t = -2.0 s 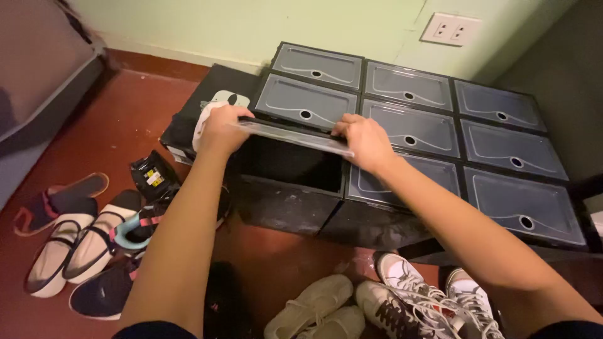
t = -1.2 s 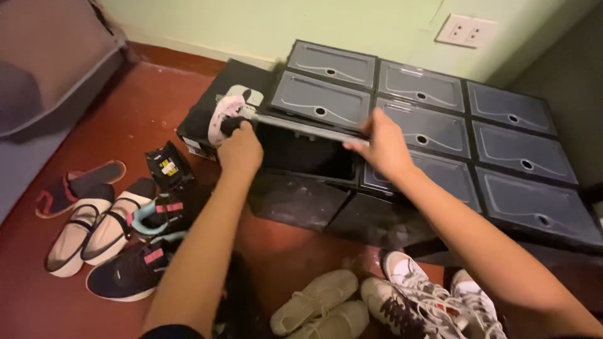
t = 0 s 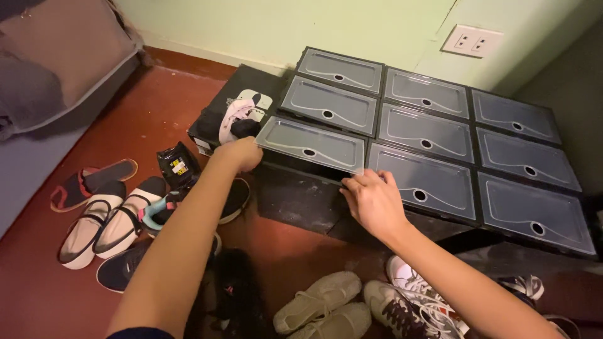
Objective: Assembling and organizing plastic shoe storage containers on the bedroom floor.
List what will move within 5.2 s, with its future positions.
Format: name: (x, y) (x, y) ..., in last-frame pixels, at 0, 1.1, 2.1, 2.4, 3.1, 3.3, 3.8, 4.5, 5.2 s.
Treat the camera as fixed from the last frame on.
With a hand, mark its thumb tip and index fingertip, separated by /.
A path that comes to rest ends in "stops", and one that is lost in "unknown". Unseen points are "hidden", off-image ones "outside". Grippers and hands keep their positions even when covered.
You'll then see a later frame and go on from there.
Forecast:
left hand: (256, 151)/(254, 158) (326, 190)/(322, 184) (308, 187)/(293, 173) (295, 186)/(280, 173) (288, 185)/(276, 173) (287, 185)/(273, 171) (288, 187)/(274, 176) (336, 196)/(329, 186) (318, 195)/(312, 187)
right hand: (344, 194)/(345, 184) (349, 198)/(352, 187) (353, 199)/(354, 188) (351, 198)/(352, 187) (353, 200)/(355, 192) (354, 201)/(354, 192) (351, 202)/(356, 194) (347, 203)/(351, 191) (347, 197)/(353, 192)

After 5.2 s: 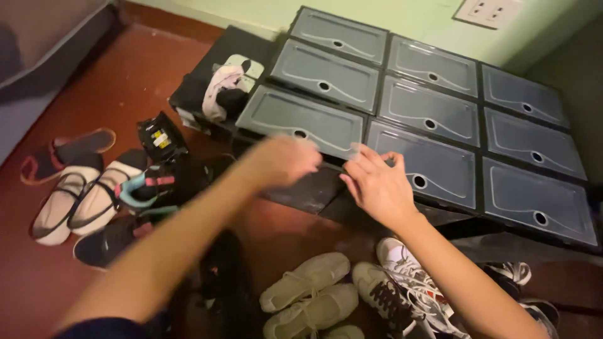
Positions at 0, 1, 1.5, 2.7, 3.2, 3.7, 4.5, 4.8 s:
left hand: (312, 174)/(307, 164) (255, 156)/(252, 146) (263, 157)/(265, 143) (309, 166)/(307, 155) (327, 167)/(319, 157) (340, 181)/(336, 163) (351, 178)/(348, 167) (349, 176)/(344, 167)
right hand: (344, 177)/(350, 172) (314, 166)/(317, 160) (303, 159)/(311, 160) (354, 188)/(348, 166) (347, 181)/(347, 167) (349, 184)/(350, 167) (366, 188)/(377, 168) (366, 190)/(378, 174)

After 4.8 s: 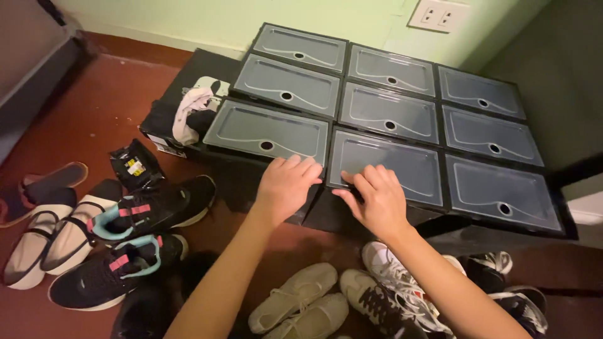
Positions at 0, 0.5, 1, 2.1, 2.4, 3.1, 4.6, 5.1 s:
black plastic shoe box with clear hinged lid: (268, 149) (250, 145) (262, 161) (258, 169) (260, 169) (258, 167) (255, 165) (250, 169)
left hand: (319, 181)/(313, 173) (307, 176)/(301, 174) (315, 204)/(307, 189) (315, 202)/(305, 198) (318, 198)/(312, 187) (319, 167)/(316, 164) (319, 164)/(313, 161) (202, 156)/(193, 137)
right hand: (335, 193)/(345, 176) (342, 200)/(351, 183) (342, 200)/(335, 177) (335, 184)/(342, 176) (332, 169)/(336, 144) (332, 149)/(329, 139) (320, 147)/(326, 141) (313, 144)/(295, 135)

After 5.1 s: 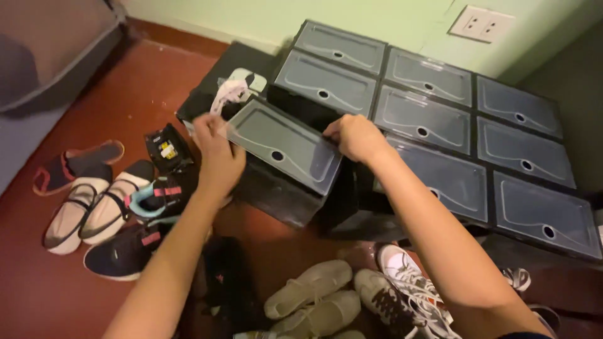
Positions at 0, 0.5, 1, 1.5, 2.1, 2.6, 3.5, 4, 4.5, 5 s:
black plastic shoe box with clear hinged lid: (282, 162) (280, 166) (290, 171) (293, 167) (293, 172) (295, 170) (294, 171) (297, 176) (292, 172) (291, 174)
left hand: (239, 146)/(234, 127) (248, 115)/(239, 90) (260, 128)/(254, 115) (261, 129)/(259, 115) (274, 139)/(271, 126) (271, 142)/(264, 130) (248, 133)/(235, 122) (237, 131)/(234, 129) (252, 126)/(243, 119) (247, 122)/(242, 125)
right hand: (343, 143)/(326, 134) (311, 127)/(304, 121) (312, 131)/(305, 127) (267, 217)/(259, 177) (337, 159)/(353, 118) (326, 150)/(330, 138) (327, 152)/(334, 140) (330, 155)/(334, 145) (326, 148)/(332, 139) (329, 147)/(333, 142)

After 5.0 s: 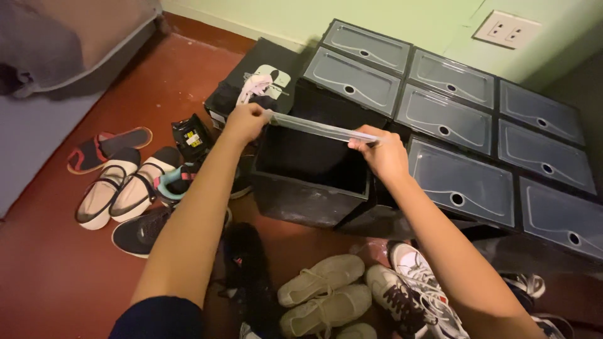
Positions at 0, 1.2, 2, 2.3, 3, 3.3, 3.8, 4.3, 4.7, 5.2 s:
black plastic shoe box with clear hinged lid: (311, 168) (319, 188) (316, 192) (322, 191) (318, 190) stops
left hand: (270, 116)/(266, 118) (273, 131)/(269, 137) (263, 157)/(265, 155) (282, 156)/(289, 149) (272, 155)/(255, 148) (267, 158)/(254, 153) (257, 156)/(257, 156) (254, 158)/(245, 161) (256, 154)/(249, 158) (256, 153)/(259, 151)
right hand: (351, 143)/(355, 138) (267, 155)/(265, 154) (285, 165)/(284, 163) (303, 160)/(302, 160) (274, 164)/(278, 166) (271, 165)/(271, 165) (264, 165)/(263, 165) (257, 173)/(255, 174) (258, 164)/(258, 167) (269, 168)/(266, 162)

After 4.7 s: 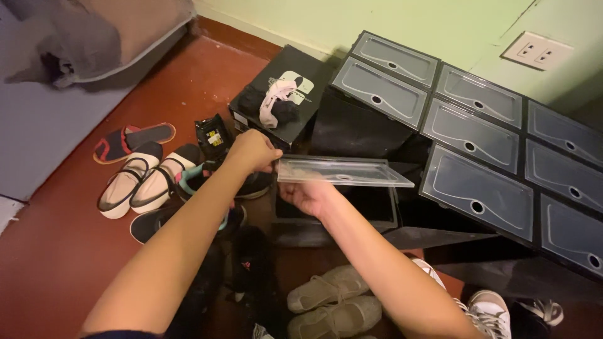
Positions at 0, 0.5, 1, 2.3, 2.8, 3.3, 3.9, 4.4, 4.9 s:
black plastic shoe box with clear hinged lid: (336, 197) (336, 199) (346, 199) (335, 203) (332, 201) (319, 187) (324, 182) (322, 181) (314, 197)
left hand: (281, 154)/(273, 157) (281, 154)/(283, 152) (292, 158)/(299, 155) (306, 165)/(313, 159) (327, 161)/(329, 159) (290, 144)/(299, 128) (306, 131)/(309, 118) (310, 137)/(308, 129) (275, 162)/(271, 156)
right hand: (283, 164)/(283, 167) (292, 169)/(290, 163) (412, 191)/(410, 160) (374, 174)/(375, 166) (377, 176)/(378, 168) (377, 177)/(377, 171) (358, 185)/(360, 159) (365, 179)/(360, 164) (358, 195)/(350, 170)

